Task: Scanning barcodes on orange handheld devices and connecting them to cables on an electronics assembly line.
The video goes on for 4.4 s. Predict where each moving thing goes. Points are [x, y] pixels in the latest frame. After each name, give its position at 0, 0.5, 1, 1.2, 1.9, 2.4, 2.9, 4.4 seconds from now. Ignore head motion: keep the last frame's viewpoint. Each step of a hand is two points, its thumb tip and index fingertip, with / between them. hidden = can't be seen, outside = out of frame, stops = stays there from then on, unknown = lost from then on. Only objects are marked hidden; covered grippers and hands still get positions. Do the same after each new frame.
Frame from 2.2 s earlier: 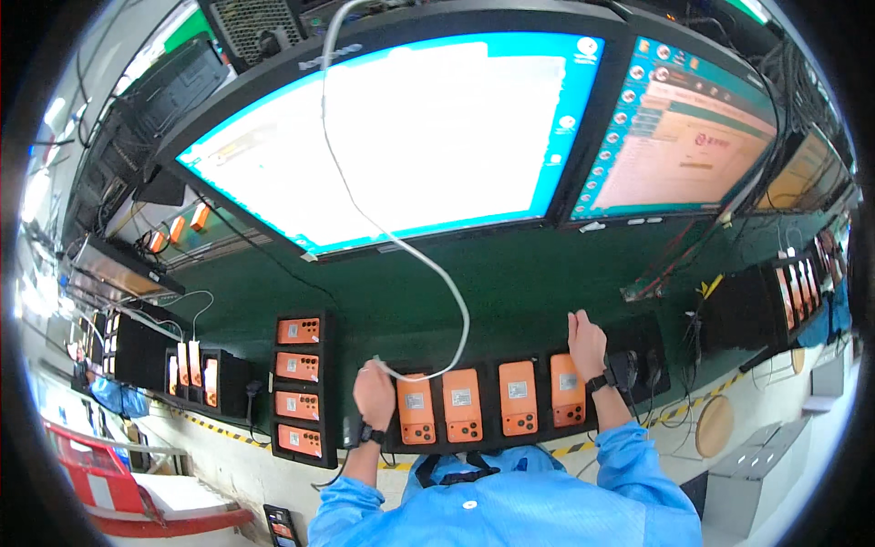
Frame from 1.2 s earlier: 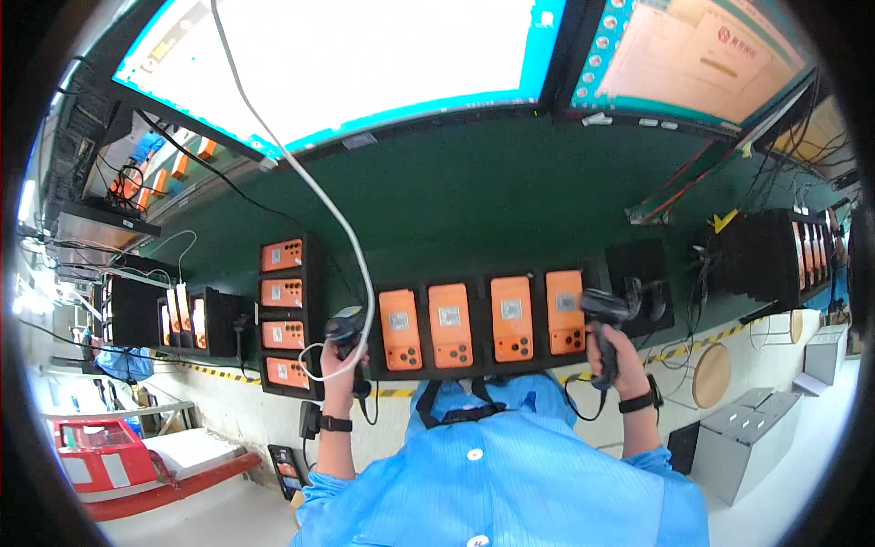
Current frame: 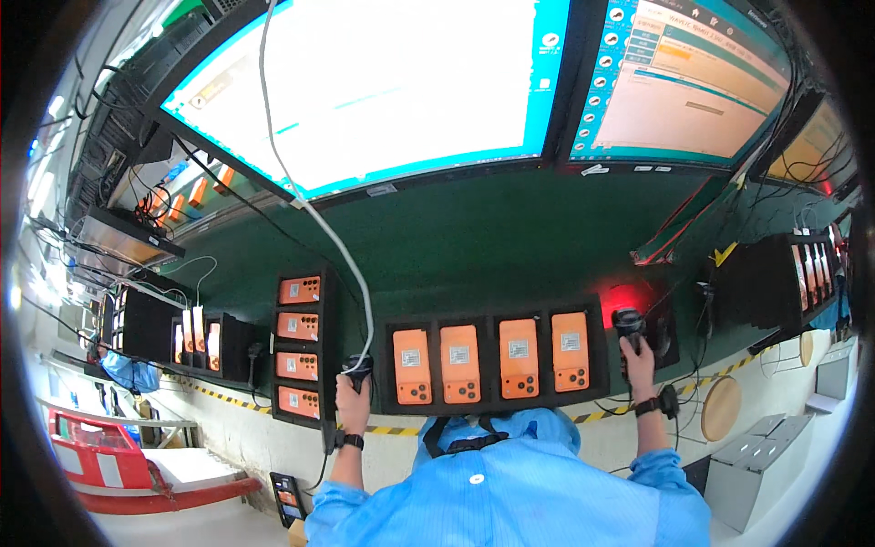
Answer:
black barcode scanner: [357, 373] [372, 362] stops
white USB cable: [314, 215] [354, 207] [452, 170] [456, 185] [472, 183] [460, 184] [450, 180] [441, 180]
black USB cable: hidden hidden [583, 283] [584, 284] [578, 278] [549, 266] [517, 251] [517, 253]
orange phone: [459, 364] [459, 364] [459, 364] [459, 364] [456, 369] [456, 373] [456, 376] [457, 339]
orange phone: [518, 358] [518, 358] [518, 358] [518, 358] [530, 362] [521, 361] [516, 333] [516, 332]
left hand: [367, 379]/[352, 383] [344, 366]/[346, 367] [439, 336]/[440, 327] [453, 334]/[451, 327] [432, 332]/[440, 334] [435, 345]/[441, 339] [437, 349]/[439, 342] [451, 319]/[442, 296]
right hand: [621, 341]/[625, 339] [633, 339]/[630, 351] [527, 324]/[528, 318] [524, 319]/[527, 313] [543, 329]/[547, 325] [528, 340]/[529, 321] [513, 303]/[520, 278] [514, 301]/[524, 279]

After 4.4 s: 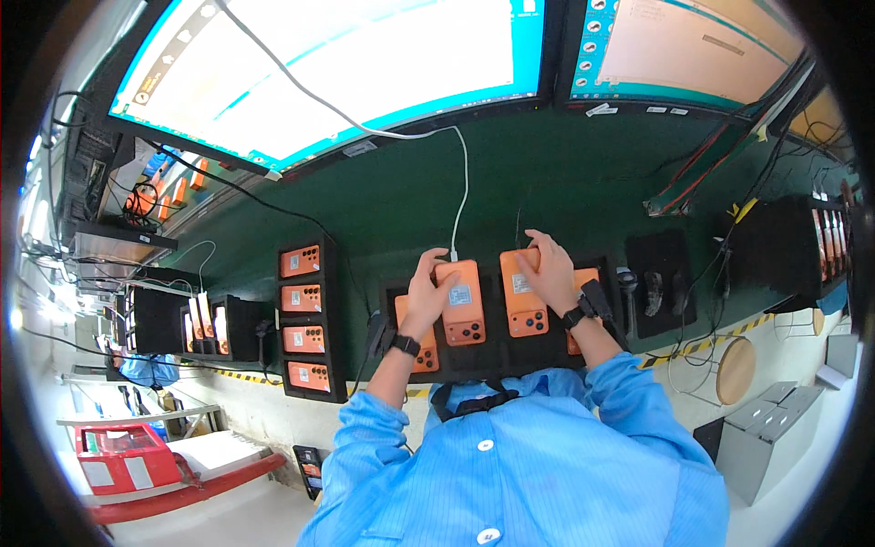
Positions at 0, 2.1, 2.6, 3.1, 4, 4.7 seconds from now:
white USB cable: [431, 133] hidden [425, 210] stops
orange phone: [195, 317] [195, 317] [195, 317] [195, 317] [195, 322] [203, 344]
white USB cable: hidden [166, 279] [166, 279] [166, 279] [163, 285] [156, 302]
left hand: [455, 279]/[443, 255] [360, 487]/[365, 488] [169, 432]/[167, 429] [110, 441]/[99, 449] [203, 326]/[202, 317] [206, 353]/[200, 348]
right hand: [521, 257]/[530, 233] [316, 416]/[322, 411] [314, 387]/[320, 385] [343, 395]/[348, 394] [186, 298]/[191, 298] [207, 324]/[209, 326]

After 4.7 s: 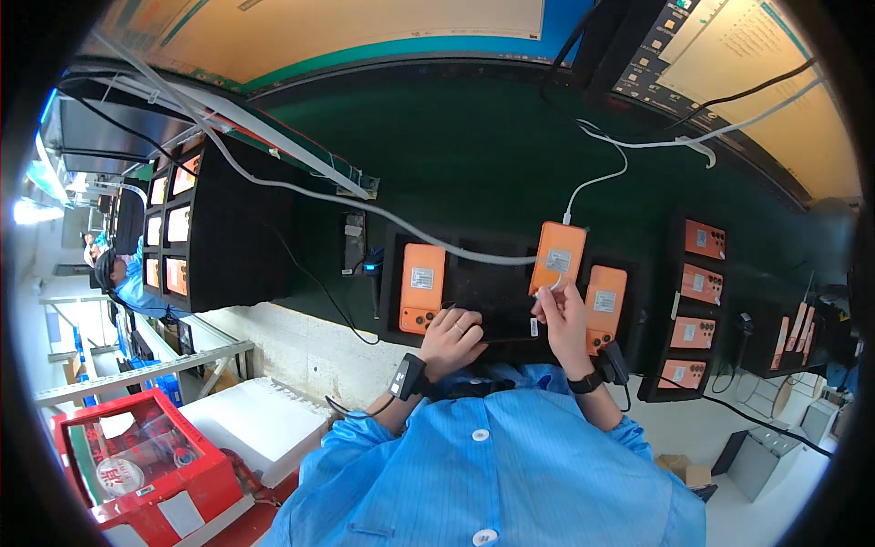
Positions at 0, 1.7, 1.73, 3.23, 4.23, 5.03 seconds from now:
orange phone: [495, 325] [474, 296] [473, 296] [490, 253] stops
white USB cable: [321, 196] [423, 88] [422, 88] [454, 105] stops
left hand: [483, 342]/[480, 333] [479, 323]/[455, 271] [478, 323]/[453, 270] [485, 239]/[467, 208] [401, 220]/[396, 223] [400, 222]/[397, 225]
right hand: [544, 289]/[546, 294] [504, 275]/[512, 280] [503, 278]/[510, 283] [523, 286]/[519, 292] [630, 230]/[630, 238] [629, 232]/[627, 241]

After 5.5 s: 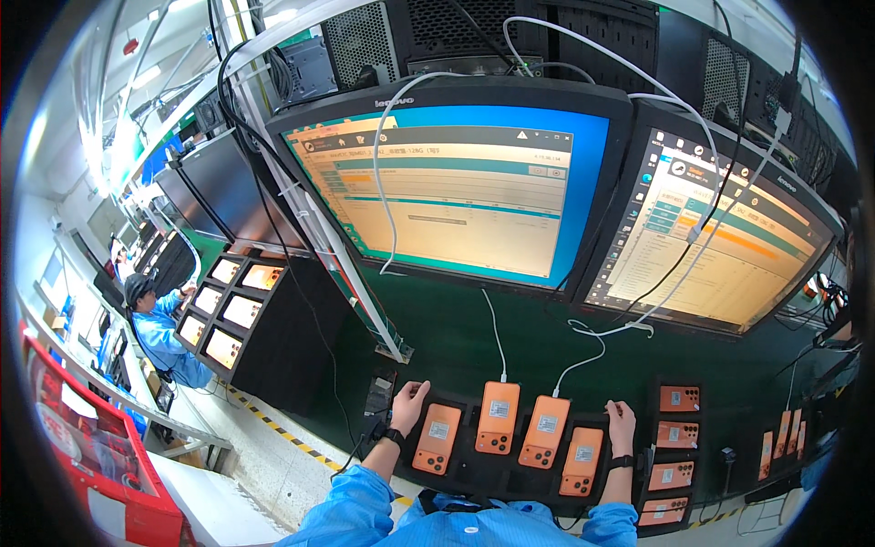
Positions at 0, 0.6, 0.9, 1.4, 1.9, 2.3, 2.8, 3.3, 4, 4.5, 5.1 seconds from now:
orange phone: [498, 417] [498, 417] [498, 417] [498, 417] [498, 417] [495, 413] [470, 406] [468, 414] [486, 468] [451, 545] outside
white USB cable: [487, 301] [487, 301] [487, 301] [487, 301] [487, 301] [487, 301] [405, 293] [410, 296] [434, 329] [408, 372] [440, 412]
left hand: [427, 384]/[422, 387] [427, 384]/[423, 387] [425, 384]/[422, 387] [424, 384]/[422, 389] [452, 400]/[445, 388] [516, 437]/[509, 403] [461, 406]/[472, 396] [450, 413]/[473, 409] [469, 469]/[490, 461] [431, 538]/[466, 542] outside
right hand: [611, 402]/[608, 411] [611, 403]/[609, 411] [611, 403]/[612, 408] [612, 403]/[613, 409] [611, 404]/[611, 410] [611, 403]/[611, 409] [611, 403]/[611, 409] [613, 402]/[614, 406] [513, 453]/[520, 444] [464, 531]/[473, 515] outside

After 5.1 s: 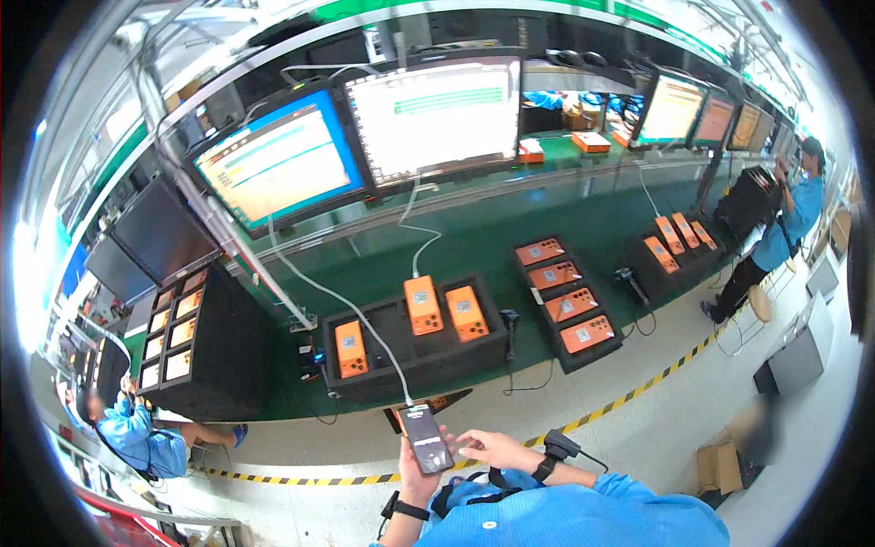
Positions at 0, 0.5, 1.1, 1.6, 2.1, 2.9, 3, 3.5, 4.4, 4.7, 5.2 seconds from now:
orange phone: [425, 439] [433, 419] [422, 440] [435, 452] [454, 425] [461, 411] [452, 414] [383, 372] [388, 337] [388, 333] [385, 316]
white USB cable: [321, 287] [357, 310] [359, 313] [367, 320] [377, 300] [374, 249] [352, 265] [361, 239] [349, 254] [361, 251] [375, 243]
left hand: [401, 437]/[429, 423] [417, 415]/[445, 400] [415, 435]/[438, 419] [427, 446]/[452, 432] [447, 420]/[470, 406] [439, 405]/[467, 395] [428, 410]/[458, 399] [358, 367]/[384, 353] [368, 333]/[389, 326] [380, 329]/[383, 326] [395, 319]/[383, 300]
right hand: [464, 451]/[460, 442] [566, 440]/[556, 435] [598, 502]/[580, 510] [604, 509]/[587, 515] [596, 495]/[582, 502] [463, 353]/[461, 361] [451, 346]/[449, 356] [447, 306]/[441, 316] [456, 264]/[457, 267] stops

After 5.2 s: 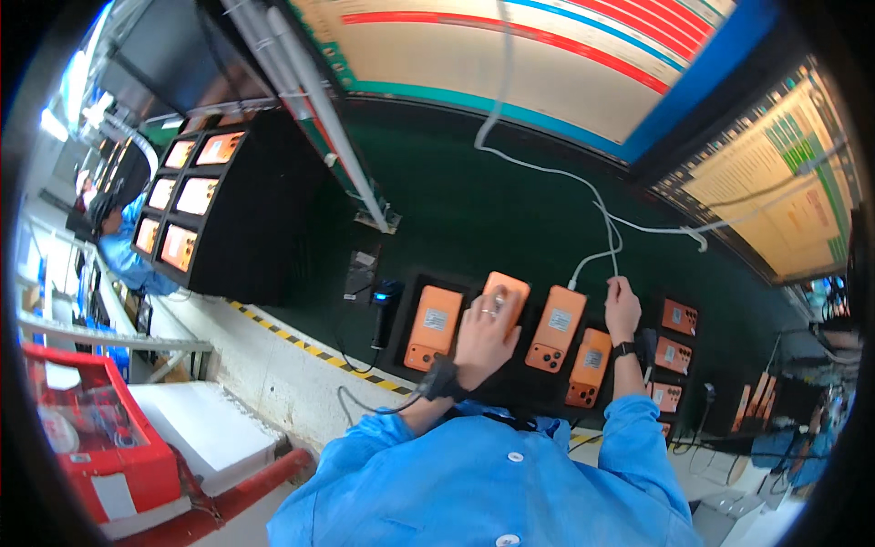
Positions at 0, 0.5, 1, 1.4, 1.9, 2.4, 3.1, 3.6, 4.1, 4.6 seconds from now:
white USB cable: [526, 165] [526, 172] [517, 170] [524, 163] [505, 145] [533, 153] [499, 126] [494, 126] [495, 175] [495, 175]
barcode scanner with blue light: [383, 309] [385, 305] [378, 293] [459, 337] [436, 316] [391, 303] [386, 313] [386, 313] [386, 313] hidden
left hand: [512, 325]/[513, 293] [391, 316]/[377, 299] [392, 318]/[384, 315] [462, 357]/[448, 347] [436, 333]/[419, 326] [393, 305]/[375, 292] [503, 367]/[510, 320] [503, 366]/[509, 320] [536, 419]/[540, 409] [560, 481]/[562, 471]
right hand: [615, 281]/[612, 284] [612, 282]/[611, 285] [612, 283]/[611, 285] [612, 282]/[612, 285] [615, 280]/[610, 279] [518, 265]/[521, 265] [521, 263]/[520, 268] [515, 268]/[516, 274] [573, 340]/[575, 337] [582, 496]/[588, 489]

